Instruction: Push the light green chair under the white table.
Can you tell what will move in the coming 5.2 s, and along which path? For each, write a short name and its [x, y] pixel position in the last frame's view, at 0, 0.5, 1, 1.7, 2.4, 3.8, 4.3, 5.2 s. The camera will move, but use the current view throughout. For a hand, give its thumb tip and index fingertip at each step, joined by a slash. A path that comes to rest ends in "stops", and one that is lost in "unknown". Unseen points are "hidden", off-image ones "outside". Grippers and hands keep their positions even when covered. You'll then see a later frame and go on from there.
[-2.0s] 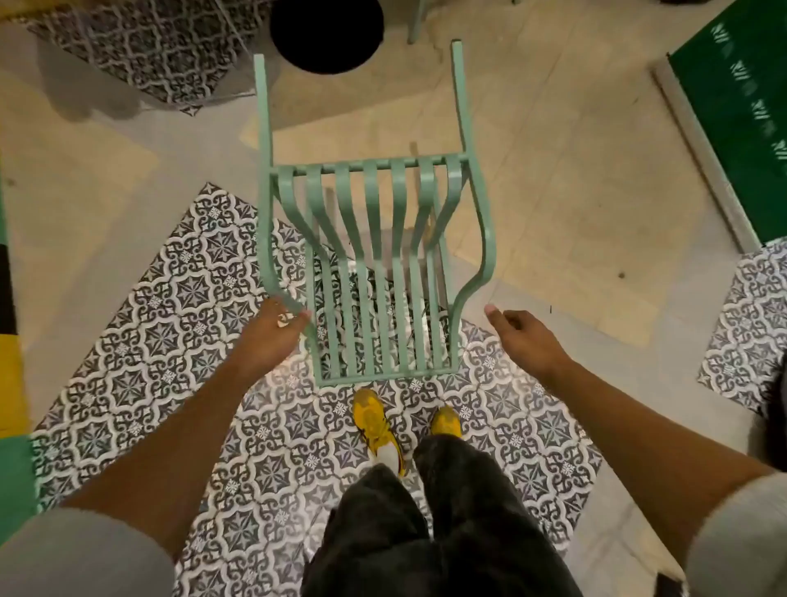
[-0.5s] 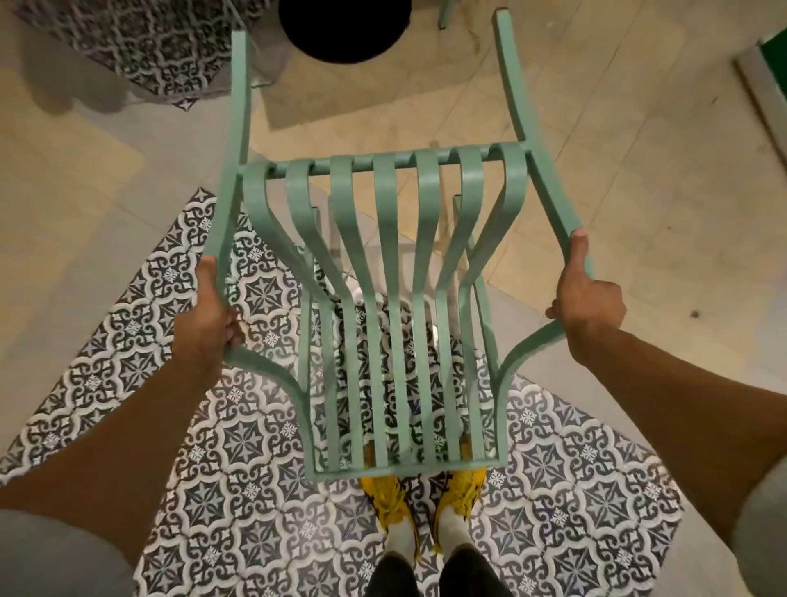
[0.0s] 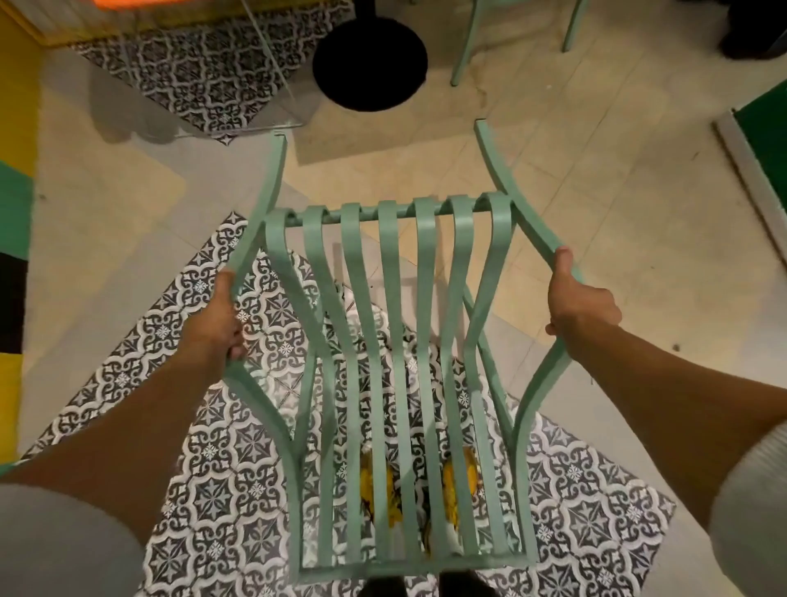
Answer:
light green slatted chair: [396, 326] [393, 307] [392, 316] [393, 349] [396, 364] [403, 369] [406, 365] [420, 391]
left hand: [225, 259]/[236, 316] [229, 234]/[238, 271] [217, 236]/[253, 281] [256, 346]/[247, 356] [263, 305]/[248, 320] [272, 357]/[260, 388] [283, 354]/[258, 357] [351, 561]/[360, 513]
right hand: [569, 237]/[557, 307] [591, 313]/[527, 346] [571, 306]/[555, 318] [589, 301]/[570, 317] [571, 382]/[530, 424] [557, 331]/[565, 367] [539, 336]/[562, 332] [504, 531]/[520, 497]

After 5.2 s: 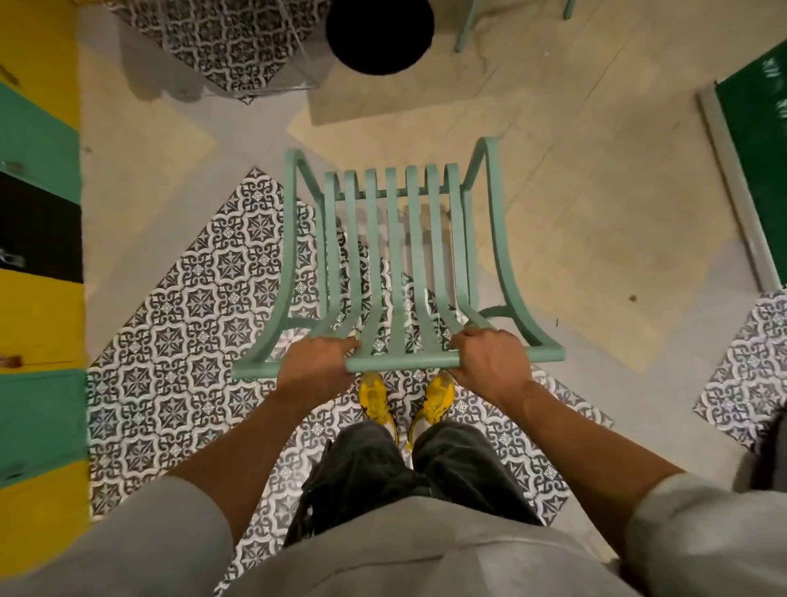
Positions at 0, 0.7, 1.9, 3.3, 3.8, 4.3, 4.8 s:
light green slatted chair: [396, 283] [403, 245] [414, 113] outside outside outside outside
left hand: [350, 378]/[356, 353] [365, 314]/[373, 293] [373, 146]/[384, 129] outside outside outside outside
right hand: [441, 363]/[455, 349] [454, 309]/[465, 292] [468, 131]/[469, 126] outside outside outside outside

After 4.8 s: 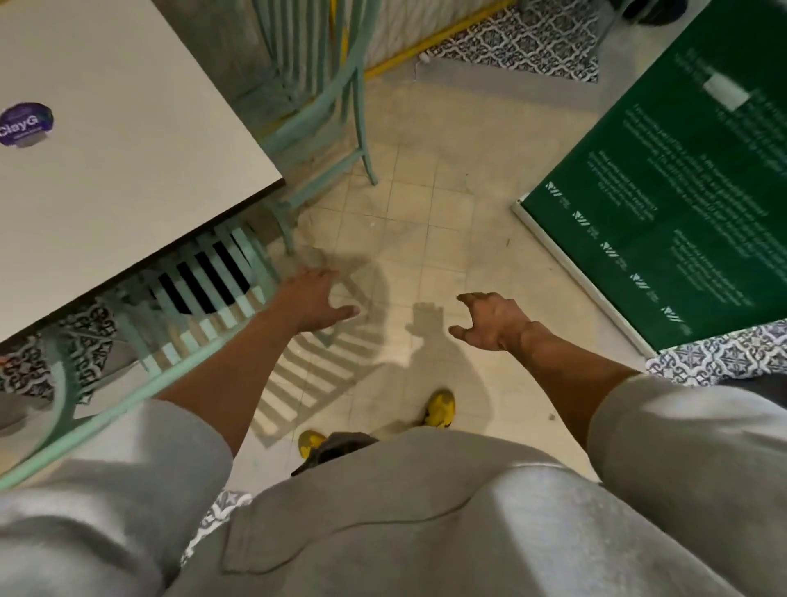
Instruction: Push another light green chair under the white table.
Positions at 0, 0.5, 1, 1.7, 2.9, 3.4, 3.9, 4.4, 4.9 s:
light green slatted chair: [301, 98] [301, 98] [301, 98] [298, 51] [289, 98] [295, 107] [294, 121] [284, 132] [284, 142]
left hand: [360, 308]/[335, 269] [391, 252]/[359, 237] [362, 162]/[338, 159] outside outside outside outside outside outside
right hand: [449, 327]/[462, 294] [473, 236]/[482, 206] [427, 100]/[430, 76] outside outside outside outside outside outside

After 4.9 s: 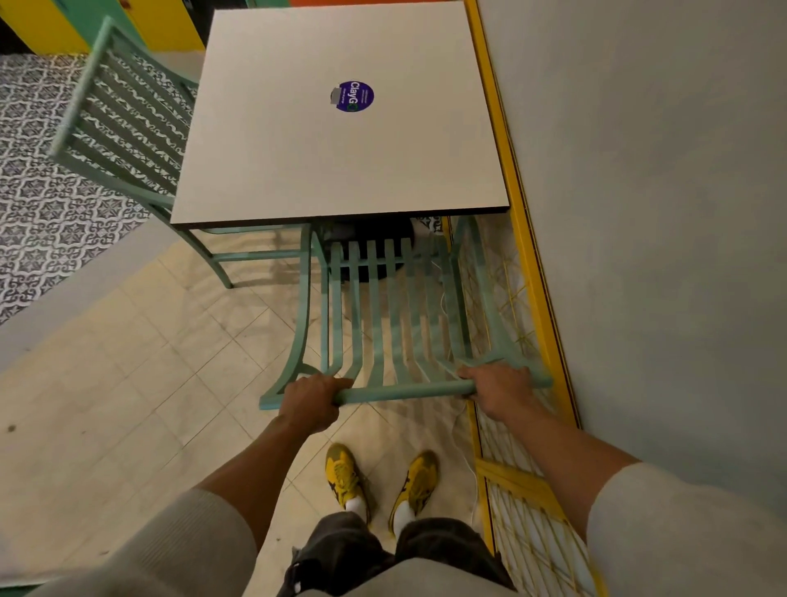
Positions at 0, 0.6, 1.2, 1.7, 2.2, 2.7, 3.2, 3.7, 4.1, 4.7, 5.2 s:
light green slatted chair: [141, 142] [141, 142] [141, 142] [141, 142] [141, 142] [141, 142] [141, 142] [150, 116] [129, 107] [124, 113] [120, 116]
light green slatted chair: [396, 332] [396, 333] [152, 157] stops
left hand: [336, 397]/[351, 375] [340, 400]/[344, 375] [262, 414]/[238, 351] [9, 355]/[10, 295] outside outside [1, 49]/[61, 31] [95, 41]/[114, 54] [71, 35]/[89, 48] [63, 46]/[78, 54] [63, 53]/[74, 62]
right hand: [457, 388]/[457, 370] [444, 400]/[464, 373] [306, 384]/[346, 329] [70, 317]/[146, 265] outside/[57, 151] outside/[72, 106] [16, 92]/[99, 121] [71, 119]/[97, 131] [33, 108]/[59, 120] [26, 117]/[47, 128] [24, 122]/[43, 131]

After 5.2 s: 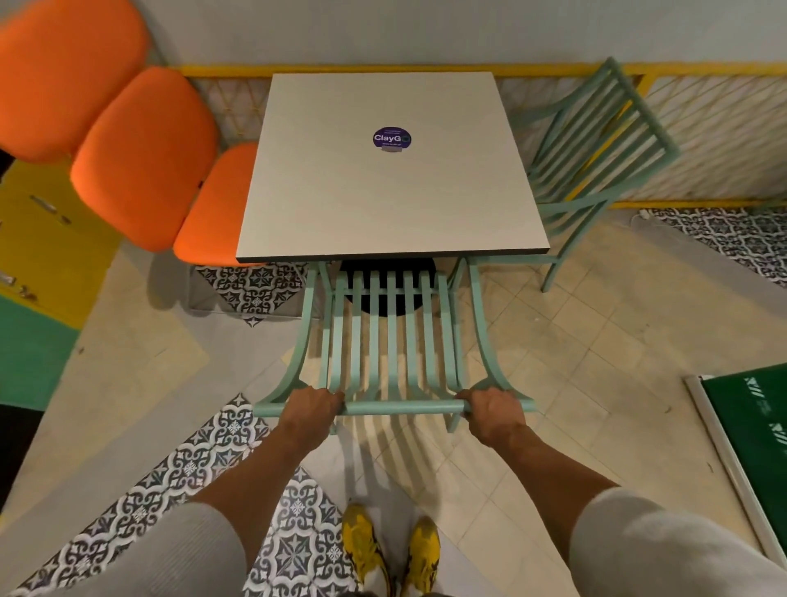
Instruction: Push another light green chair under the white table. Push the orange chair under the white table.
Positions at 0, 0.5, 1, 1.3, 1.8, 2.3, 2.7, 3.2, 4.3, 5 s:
light green slatted chair: [392, 357] [393, 356] [391, 354] [231, 248] stops
orange padded chair: [148, 160] [148, 160] [148, 160] [148, 160] [148, 160] [148, 160] [148, 160] [148, 160] [165, 153] [171, 152]
left hand: [323, 406]/[332, 396] [321, 413]/[330, 398] [337, 424]/[318, 382] [292, 412]/[246, 371] [62, 491]/[6, 472] outside outside outside outside/[70, 13] [21, 3]/[58, 3]
right hand: [466, 404]/[462, 395] [459, 408]/[461, 398] [420, 416]/[447, 372] [351, 398]/[373, 331] [127, 445]/[156, 362] outside outside outside outside/[25, 48] outside/[17, 70]

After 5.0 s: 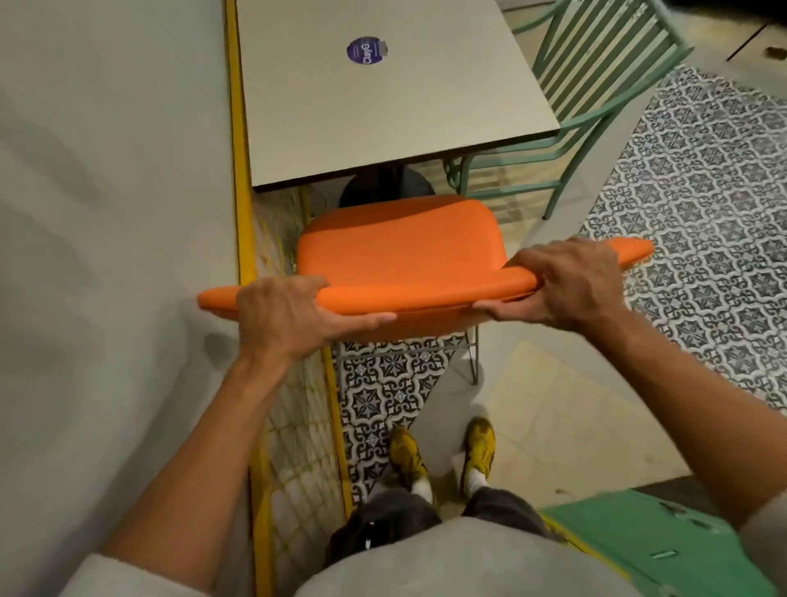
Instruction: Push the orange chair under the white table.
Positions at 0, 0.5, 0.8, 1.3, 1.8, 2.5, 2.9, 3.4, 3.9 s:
orange padded chair: [412, 286] [416, 282] [411, 274] [419, 271] [412, 270] stops
left hand: [385, 316]/[319, 315] [392, 317]/[325, 316] [392, 302]/[327, 299] [401, 301]/[330, 301] [396, 304]/[328, 298] [389, 293]/[324, 286] [397, 291]/[331, 285] [397, 294]/[335, 289] [419, 288]/[365, 262]
right hand: [479, 305]/[519, 277] [486, 296]/[526, 267] [487, 284]/[535, 261] [491, 280]/[536, 250] [486, 283]/[534, 256] [483, 275]/[528, 250] [489, 270]/[534, 246] [487, 276]/[531, 251] [496, 279]/[514, 232]

